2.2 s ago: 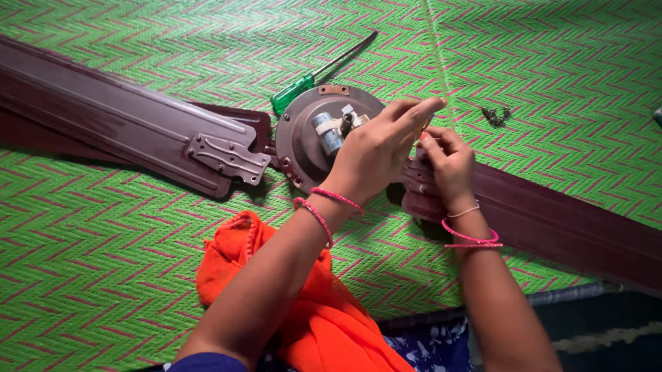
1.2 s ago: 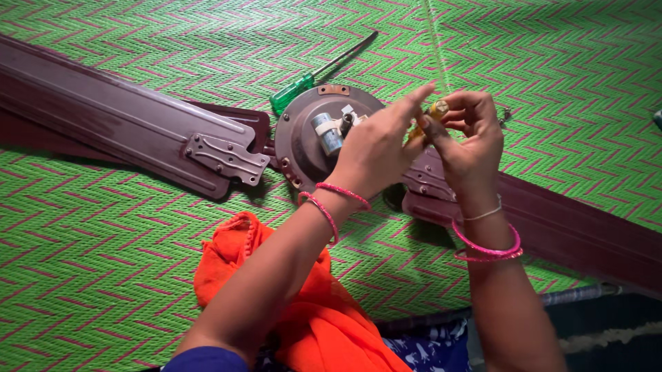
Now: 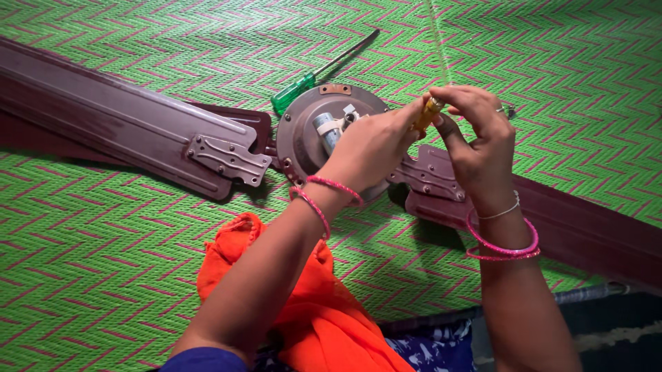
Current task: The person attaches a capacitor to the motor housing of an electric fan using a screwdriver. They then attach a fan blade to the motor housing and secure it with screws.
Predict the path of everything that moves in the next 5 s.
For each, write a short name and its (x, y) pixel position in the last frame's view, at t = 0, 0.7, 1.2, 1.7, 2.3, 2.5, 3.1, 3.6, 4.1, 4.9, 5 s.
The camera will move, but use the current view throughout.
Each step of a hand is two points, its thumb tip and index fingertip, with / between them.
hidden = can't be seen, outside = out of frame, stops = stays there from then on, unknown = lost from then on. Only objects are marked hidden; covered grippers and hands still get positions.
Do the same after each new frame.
yellow-handled screwdriver: (426, 114) (426, 116) (435, 118) (436, 116) (447, 127) (449, 123) (438, 121) stops
left hand: (416, 135)/(422, 96) (414, 136)/(422, 117) (421, 142)/(424, 125) (424, 136)/(427, 118) (422, 146)/(427, 135) (421, 149)/(427, 136) (415, 143)/(409, 146) (412, 150)/(407, 146) (407, 154)/(409, 146) (413, 151)/(409, 143) (413, 150)/(410, 141)
right hand: (432, 115)/(433, 89) (421, 118)/(439, 93) (429, 116)/(444, 99) (423, 115)/(445, 95) (436, 129)/(428, 97) (431, 124)/(434, 101) (418, 114)/(427, 100) (415, 129)/(416, 121) (414, 128)/(417, 118) (425, 125)/(434, 103) (425, 126)/(435, 103)

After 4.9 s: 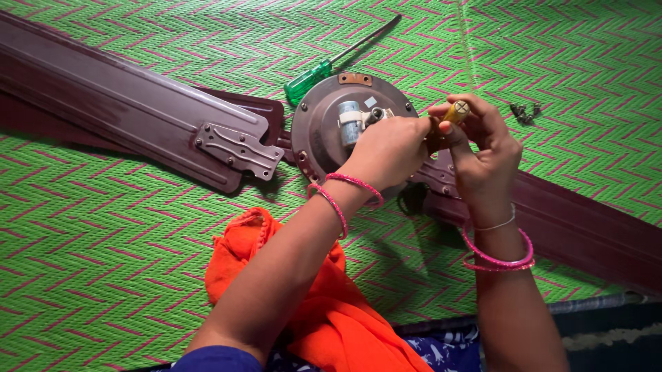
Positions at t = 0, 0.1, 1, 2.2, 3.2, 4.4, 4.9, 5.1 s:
yellow-handled screwdriver: (452, 117) (452, 118) (446, 122) (416, 131) (295, 152) (301, 148) stops
round fan motor housing with capacitor: (353, 131) (353, 131) (353, 131) (353, 131) (349, 147) (354, 144) stops
maroon fan blade: (564, 224) (564, 224) (564, 224) (564, 224) (560, 241) stops
small metal screw: hidden hidden hidden hidden hidden hidden (441, 156) (419, 168)
left hand: (424, 146)/(420, 138) (424, 146)/(421, 136) (431, 146)/(422, 136) (418, 151)/(416, 123) (314, 167)/(304, 163) (320, 166)/(311, 164) stops
right hand: (442, 120)/(452, 98) (441, 121)/(453, 98) (433, 125)/(450, 101) (470, 151)/(464, 133) (390, 186)/(394, 178) (512, 116)/(524, 115) (446, 155)/(447, 145) (420, 170)/(424, 158)

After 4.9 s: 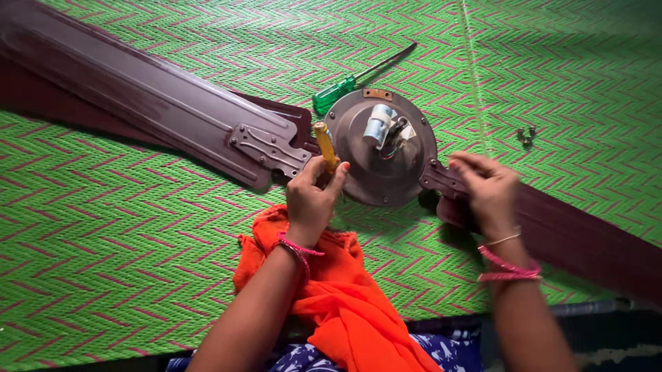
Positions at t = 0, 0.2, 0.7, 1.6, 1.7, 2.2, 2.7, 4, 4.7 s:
maroon fan blade: (567, 241) (567, 241) (567, 241) (567, 241) (567, 241) (567, 241) (559, 235) (563, 249) (556, 254)
small metal screw: (452, 163) (432, 173) (431, 174) (426, 176) (425, 176) (427, 176) (443, 168) (502, 178) (454, 174)
right hand: (457, 163)/(458, 154) (434, 175)/(437, 164) (433, 181)/(434, 169) (426, 181)/(432, 173) (427, 182)/(432, 174) (425, 179)/(433, 176) (445, 168)/(450, 166) (504, 176)/(512, 179) (458, 177)/(463, 172)

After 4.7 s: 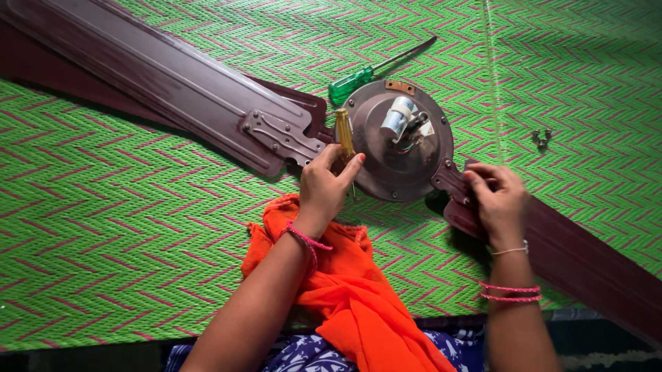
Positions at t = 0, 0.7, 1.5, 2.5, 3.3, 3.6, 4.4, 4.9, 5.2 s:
small metal screw: (465, 170) (447, 174) (442, 177) (439, 180) (435, 183) (436, 182) stops
left hand: (362, 157)/(350, 155) (362, 158)/(350, 157) (362, 158)/(351, 157) (363, 157)/(351, 158) (362, 158)/(350, 159) (363, 158)/(350, 159) (455, 291)/(464, 266) (466, 243)/(471, 219) (470, 236)/(474, 213)
right hand: (470, 174)/(475, 169) (454, 181)/(454, 167) (449, 184)/(447, 172) (446, 186)/(445, 176) (431, 183)/(445, 181) stops

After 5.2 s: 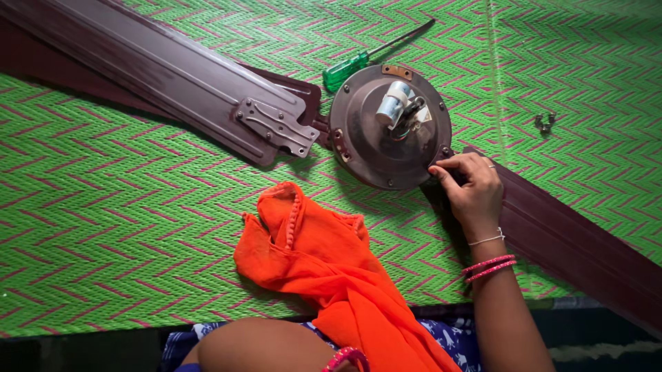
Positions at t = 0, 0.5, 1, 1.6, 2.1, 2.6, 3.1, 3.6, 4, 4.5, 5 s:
yellow-handled screwdriver: hidden hidden hidden (398, 130) (383, 154) (377, 166) stops
left hand: (458, 220)/(461, 196) (473, 227)/(479, 202) (501, 247)/(511, 222) (421, 124)/(433, 142) (416, 147)/(398, 154) (409, 155)/(393, 160) stops

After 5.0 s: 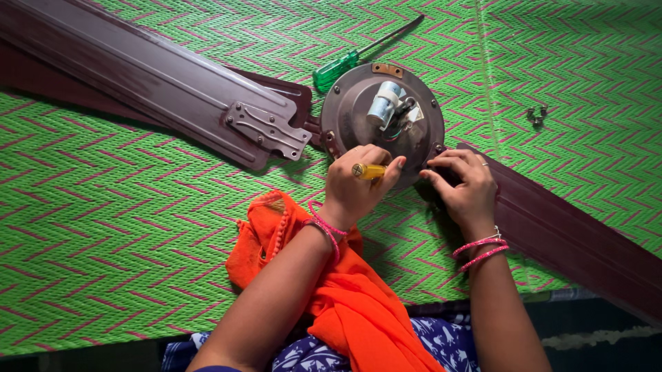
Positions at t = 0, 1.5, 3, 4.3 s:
right hand: (424, 173)/(434, 164) (441, 161)/(443, 155) (435, 169)/(441, 162) (435, 168)/(446, 164)

